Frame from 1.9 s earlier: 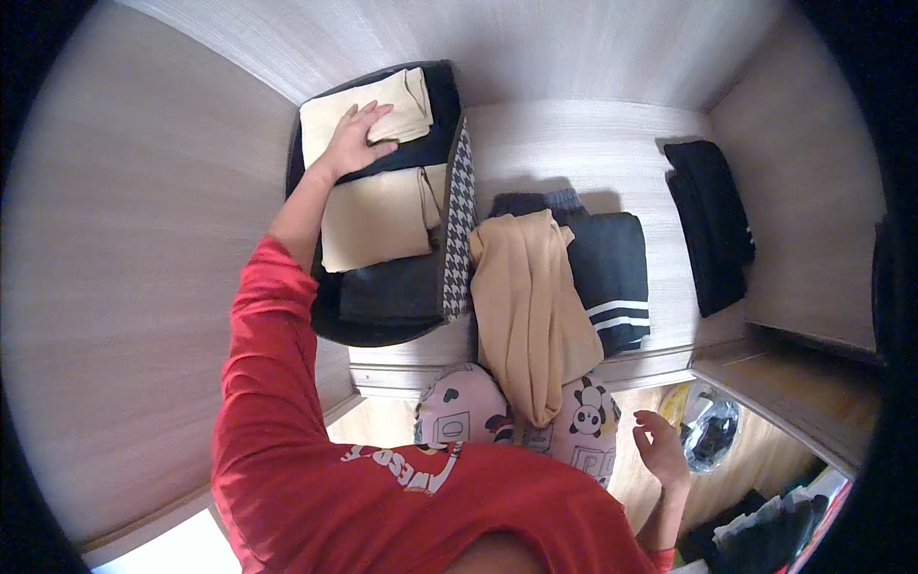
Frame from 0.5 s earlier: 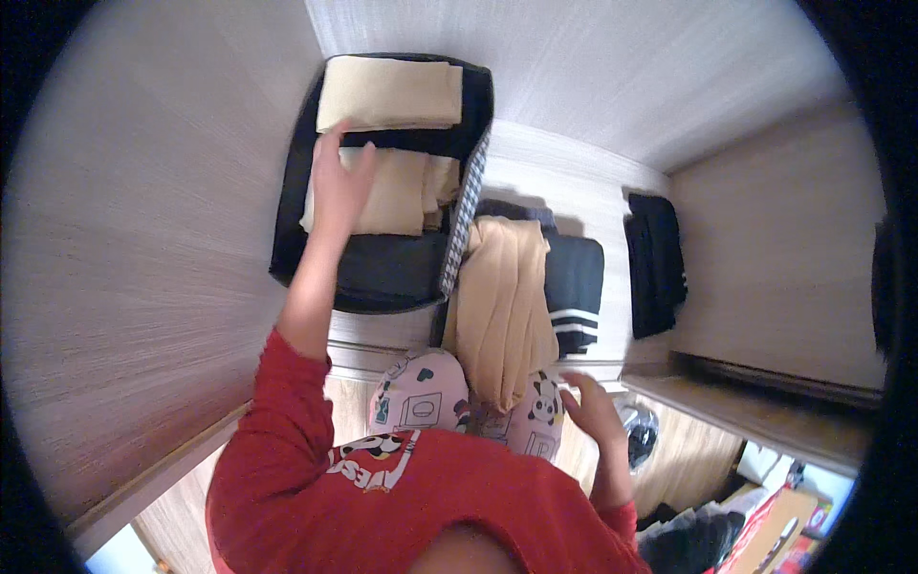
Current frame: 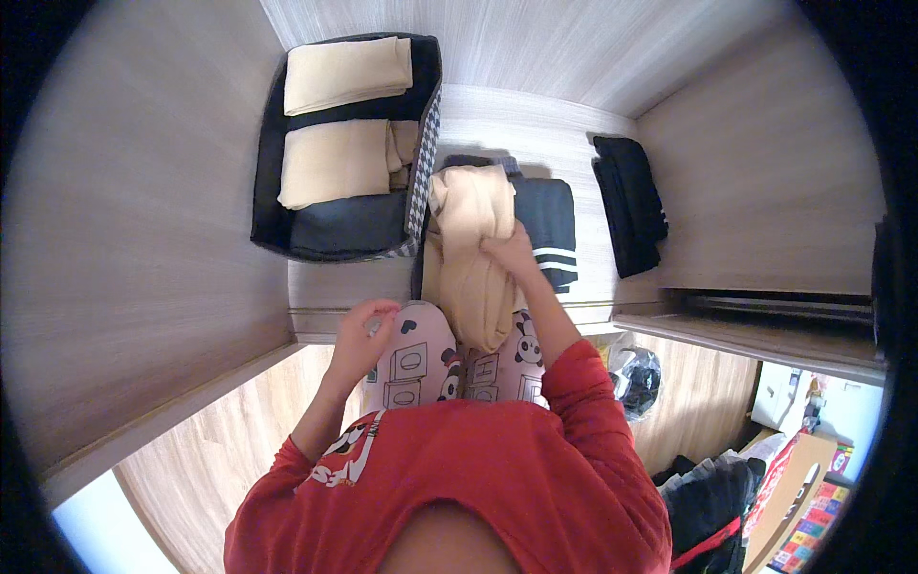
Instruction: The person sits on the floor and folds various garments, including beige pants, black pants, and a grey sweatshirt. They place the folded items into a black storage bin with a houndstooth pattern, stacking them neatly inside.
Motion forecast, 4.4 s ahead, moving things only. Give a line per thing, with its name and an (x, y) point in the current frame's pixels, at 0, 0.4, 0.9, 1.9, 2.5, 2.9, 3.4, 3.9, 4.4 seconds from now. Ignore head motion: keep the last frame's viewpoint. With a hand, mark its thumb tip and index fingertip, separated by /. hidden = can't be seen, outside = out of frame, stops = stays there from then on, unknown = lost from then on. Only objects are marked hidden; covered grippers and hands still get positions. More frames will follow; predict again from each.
light beige leggings: (476, 251) (556, 247) (551, 280) (609, 250) (577, 209) (647, 139) hidden (681, 58) (664, 92)
tan ribbed leggings: (433, 265) (433, 265) (453, 270) (460, 258) stops
left hand: (388, 317)/(389, 310) (405, 308)/(402, 286) (452, 268)/(459, 253) (522, 309)/(530, 255) (594, 170)/(572, 100) outside unknown
right hand: (479, 243)/(504, 219) (582, 241)/(561, 229) (589, 269)/(574, 252) (599, 231)/(569, 210) (577, 236)/(598, 160) (765, 113)/(746, 94) unknown

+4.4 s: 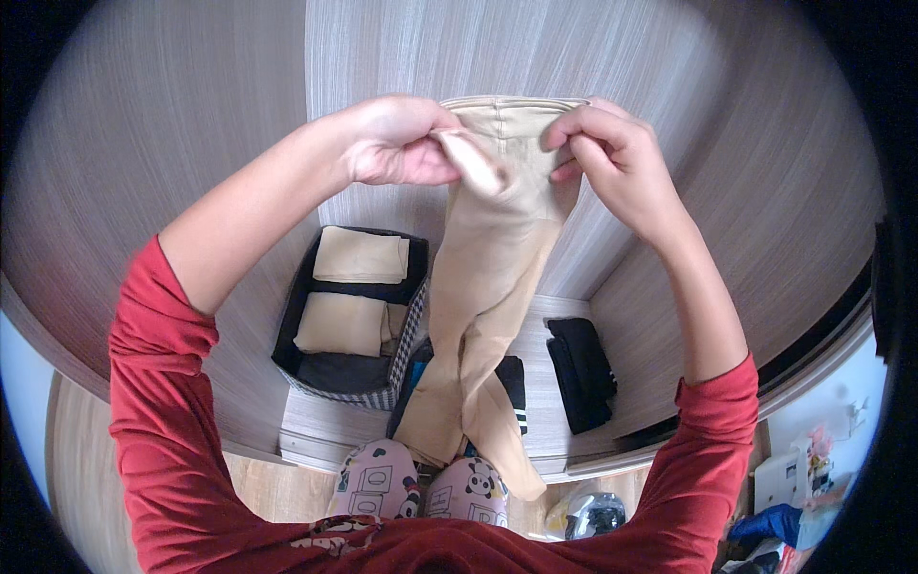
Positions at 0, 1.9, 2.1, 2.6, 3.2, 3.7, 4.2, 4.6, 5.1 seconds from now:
light beige leggings: (488, 265) (635, 298) (670, 327) (646, 350) (561, 400) (533, 366) (522, 387) (527, 367) (594, 378)
left hand: (458, 125)/(472, 145) (522, 419)/(526, 394) (525, 446)/(526, 428) (473, 383)/(497, 388) (416, 294)/(426, 291) (517, 298)/(521, 289) (518, 367)/(545, 344) (512, 361)/(541, 303) (458, 418)/(464, 396)
right hand: (566, 132)/(553, 127) (793, 157)/(784, 97) (806, 171)/(802, 116) (838, 215)/(842, 170) unknown

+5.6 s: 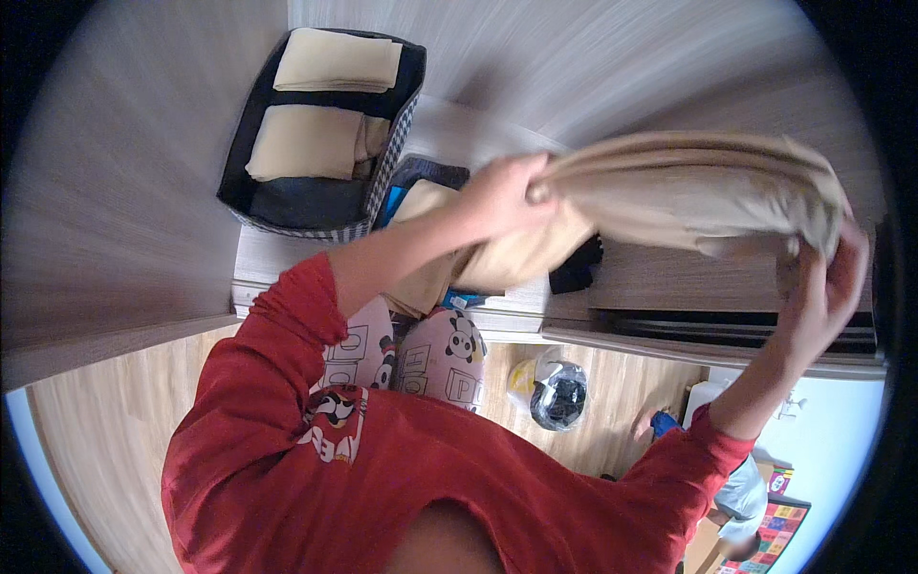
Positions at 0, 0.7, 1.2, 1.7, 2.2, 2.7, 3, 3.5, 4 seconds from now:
light beige leggings: (653, 194) (485, 273) (473, 281) (475, 281) (495, 250) (483, 256) (470, 243) (475, 257) (403, 168)
left hand: (552, 212)/(554, 169) (458, 327)/(495, 306) (455, 342)/(479, 334) (457, 357)/(490, 347) (459, 298)/(482, 286) (494, 276)/(507, 282) (470, 286)/(473, 282) (429, 276)/(426, 259) (330, 194)/(333, 177)
right hand: (812, 232)/(825, 206) (528, 408)/(529, 395) (518, 401)/(511, 388) (515, 415)/(514, 402) (537, 245)/(529, 214) (532, 260)/(520, 232) (468, 205)/(463, 192) (525, 229)/(519, 210) (493, 139)/(475, 131)

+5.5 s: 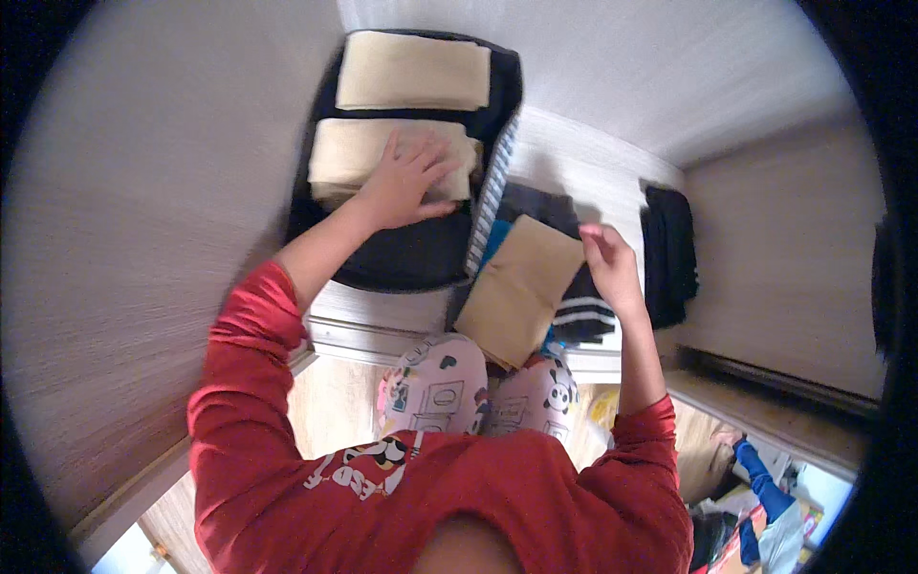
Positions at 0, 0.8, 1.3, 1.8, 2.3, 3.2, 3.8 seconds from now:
tan ribbed leggings: (519, 291) (504, 285) (494, 277) (522, 289) (513, 289) (542, 305) (479, 274)
left hand: (425, 201)/(439, 157) (461, 347)/(468, 332) (518, 368)/(520, 353) (474, 401)/(470, 389) (476, 399)/(472, 389) (555, 327)/(553, 301) (488, 295)/(482, 284)
right hand: (583, 239)/(580, 228) (527, 298)/(537, 292) (510, 294)/(512, 279) (551, 307)/(545, 305) (538, 301)/(535, 297) (597, 316)/(599, 291) (650, 280)/(662, 269)

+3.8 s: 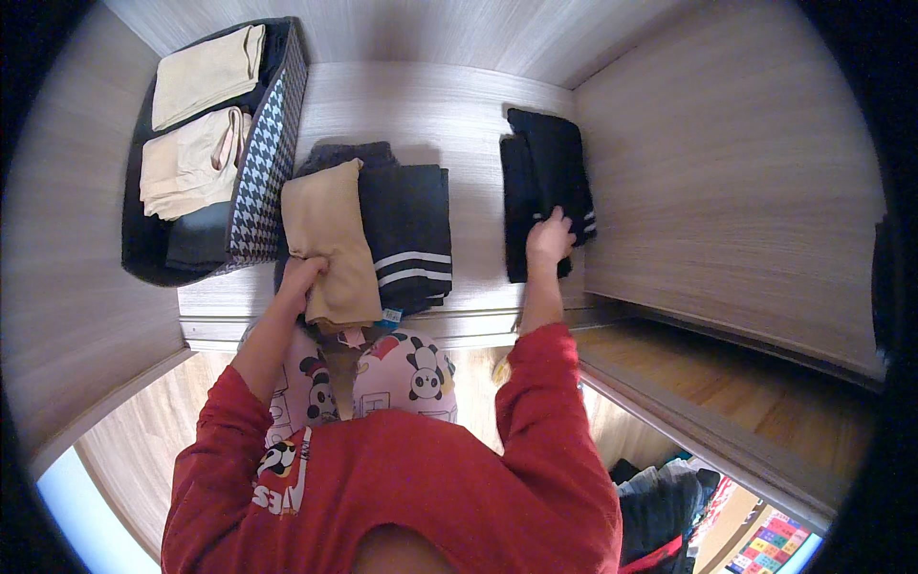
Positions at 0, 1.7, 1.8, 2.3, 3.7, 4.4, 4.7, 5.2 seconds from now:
tan ribbed leggings: (331, 245) (339, 243) (338, 243) (343, 288) (314, 303) (314, 304) (308, 295) (274, 309)
black pants with white stripes: (554, 175) (539, 212) (538, 211) (525, 210) stops
left hand: (324, 267)/(325, 256) (314, 249)/(331, 241) (310, 248)/(328, 241) (323, 273)/(350, 256) (301, 322)/(310, 294) (302, 347)/(292, 301) (267, 327)/(265, 286) (264, 325)/(263, 288)
right hand: (542, 224)/(558, 210) (535, 270)/(534, 263) (531, 272)/(531, 263) (374, 362)/(336, 302) (326, 345)/(321, 309) (329, 328)/(321, 312) (371, 296)/(351, 261) (295, 345)/(289, 331)

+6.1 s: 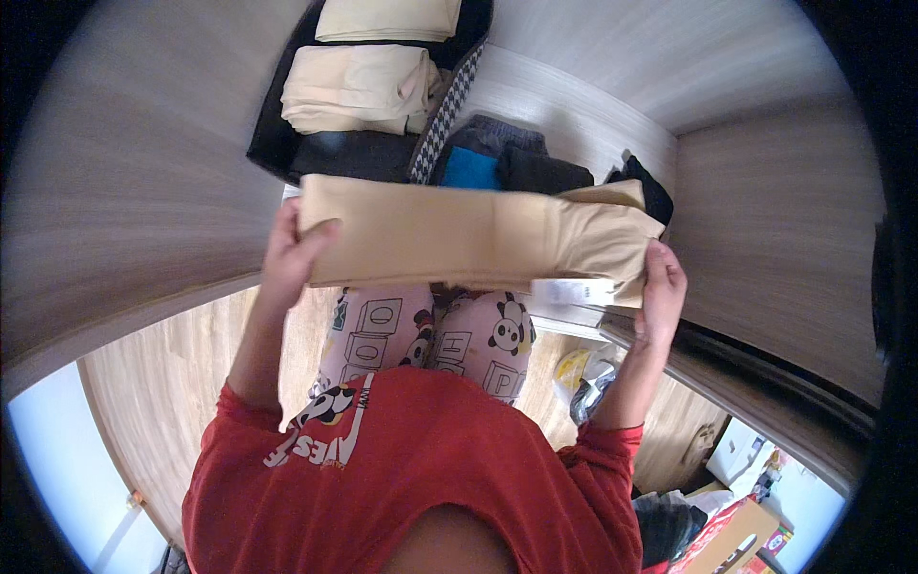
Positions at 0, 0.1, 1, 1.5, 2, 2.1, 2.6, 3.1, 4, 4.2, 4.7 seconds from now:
tan ribbed leggings: (480, 237) (474, 230) (507, 250) (394, 311) (391, 330) (393, 329) (430, 323) stops
grey pants with white stripes: (545, 174) (545, 174) (545, 174) (542, 215) (570, 192) (574, 191) (506, 208) (506, 208) hidden hidden hidden
black pants with white stripes: (645, 184) (645, 184) (645, 184) (645, 184) (645, 184) (645, 184) (642, 222) (666, 221) (527, 204) stops
plain black pants: (603, 239) (603, 239) (603, 239) (603, 239) (603, 239) (603, 239) (603, 239) (603, 239) (605, 233) (605, 229) (667, 234)
left hand: (340, 226)/(332, 206) (307, 227)/(305, 209) (444, 255)/(456, 237) (315, 315)/(328, 288) (292, 308)/(294, 292) (296, 298)/(299, 285) (325, 297)/(324, 277) (329, 289)/(332, 279) (382, 278)/(392, 270) (387, 283)/(397, 275) (481, 271)/(503, 255)
right hand: (650, 245)/(639, 240) (664, 254)/(653, 250) (450, 304)/(449, 276) (560, 247)/(581, 244) (607, 199)/(592, 198) (598, 202)/(587, 201) (588, 251)/(619, 234) (682, 226)/(687, 223) (567, 268)/(583, 239) (583, 269)/(593, 250) (718, 258)/(708, 233)

